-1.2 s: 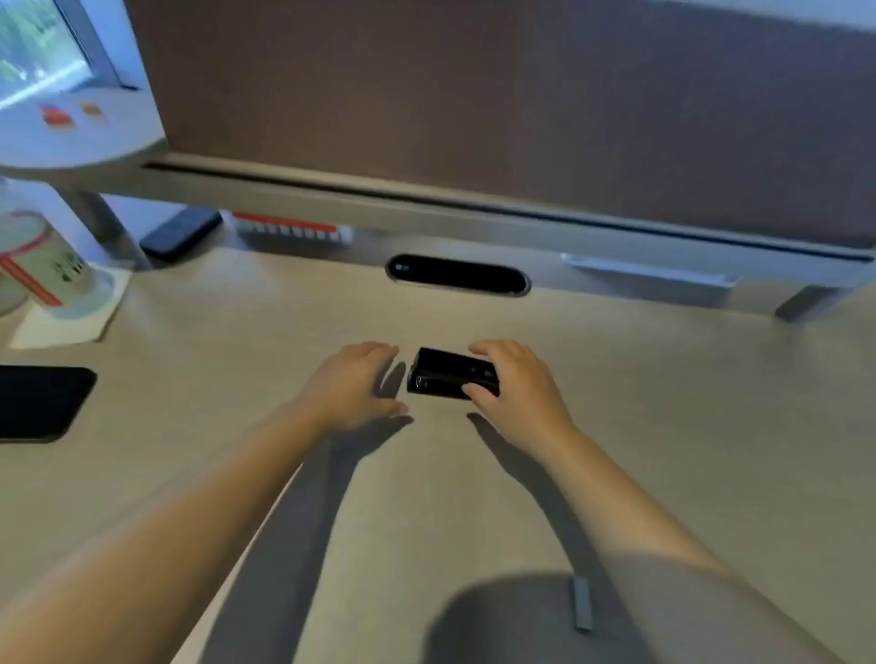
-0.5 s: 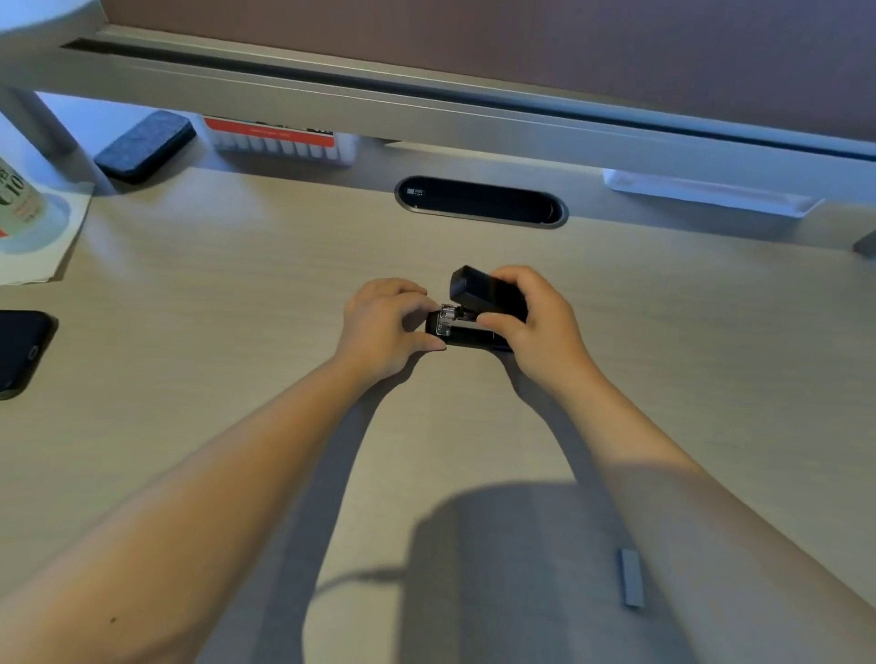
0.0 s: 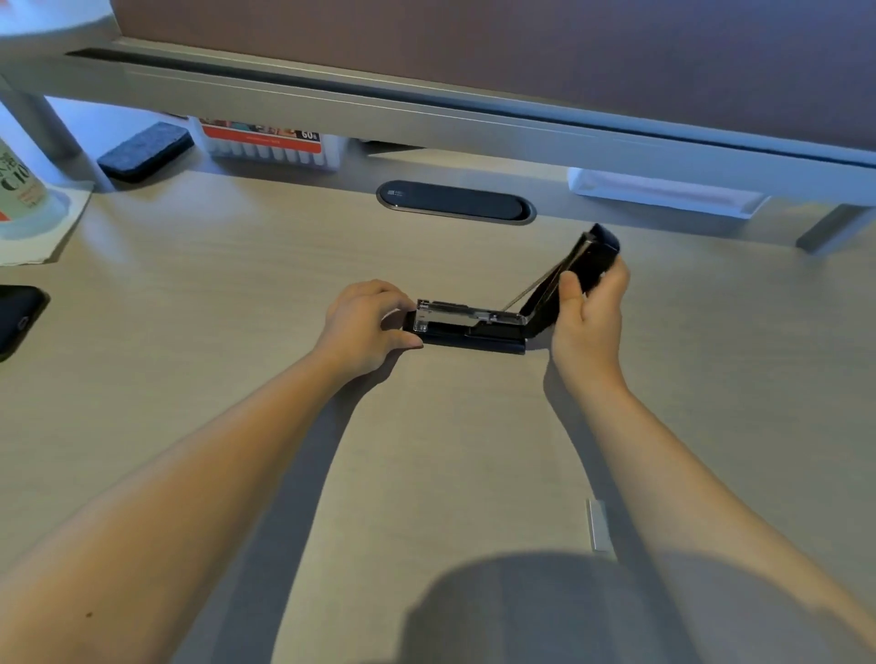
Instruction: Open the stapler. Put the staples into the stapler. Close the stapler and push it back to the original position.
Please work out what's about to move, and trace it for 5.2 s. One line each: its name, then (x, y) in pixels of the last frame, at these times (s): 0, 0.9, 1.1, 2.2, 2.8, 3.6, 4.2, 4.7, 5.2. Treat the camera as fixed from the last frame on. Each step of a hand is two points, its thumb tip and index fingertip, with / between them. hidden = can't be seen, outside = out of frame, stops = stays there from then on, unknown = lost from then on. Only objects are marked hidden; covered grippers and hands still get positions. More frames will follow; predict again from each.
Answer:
black stapler: (486, 327) (497, 425) (496, 446) (484, 586) (482, 585) (478, 579) (464, 576) (473, 565) (467, 556)
silver strip of staples: (598, 527) (599, 568) (575, 548) outside outside outside outside outside hidden
left hand: (420, 336)/(415, 309) (430, 435)/(411, 394) (428, 456)/(409, 412) (411, 584)/(408, 526) (410, 583)/(411, 524) (393, 562)/(395, 512) (373, 547)/(376, 497) (408, 552)/(408, 498) (427, 541)/(417, 507)
right hand: (566, 271)/(586, 246) (568, 531)/(606, 594) (583, 524)/(585, 521) (457, 585)/(452, 547) (460, 597)/(462, 553) (505, 596)/(540, 533) (590, 548)/(660, 515) (474, 561)/(475, 487) (484, 583)/(506, 502)

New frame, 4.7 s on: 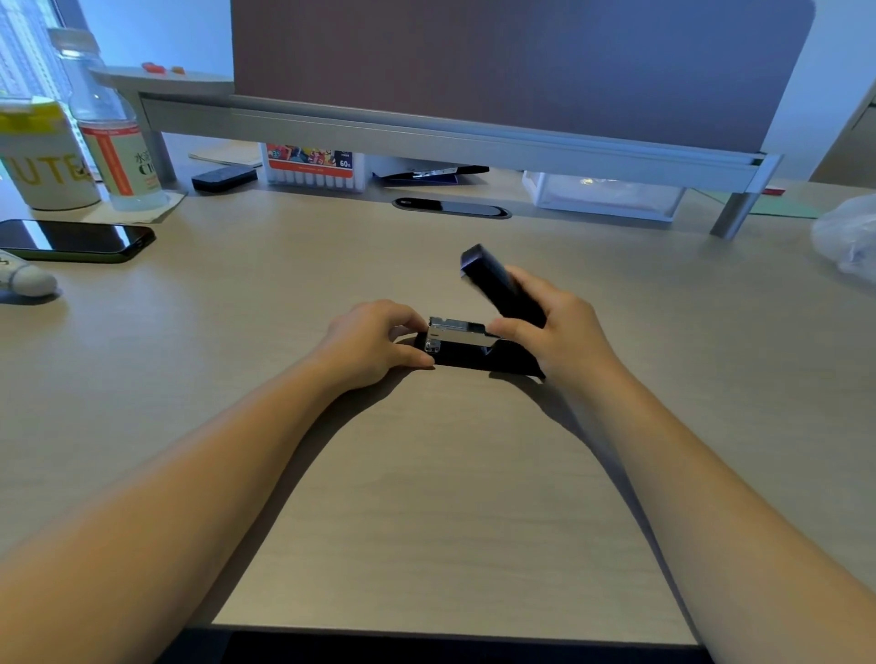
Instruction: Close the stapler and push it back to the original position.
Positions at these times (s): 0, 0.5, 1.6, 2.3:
black stapler: (486, 344) (481, 336) (478, 315) (467, 238)
left hand: (435, 353)/(432, 327) (453, 285)/(440, 318) (436, 333)/(421, 311) (440, 252)/(417, 238)
right hand: (486, 317)/(483, 262) (495, 365)/(506, 310) (507, 340)/(518, 307) (492, 257)/(512, 231)

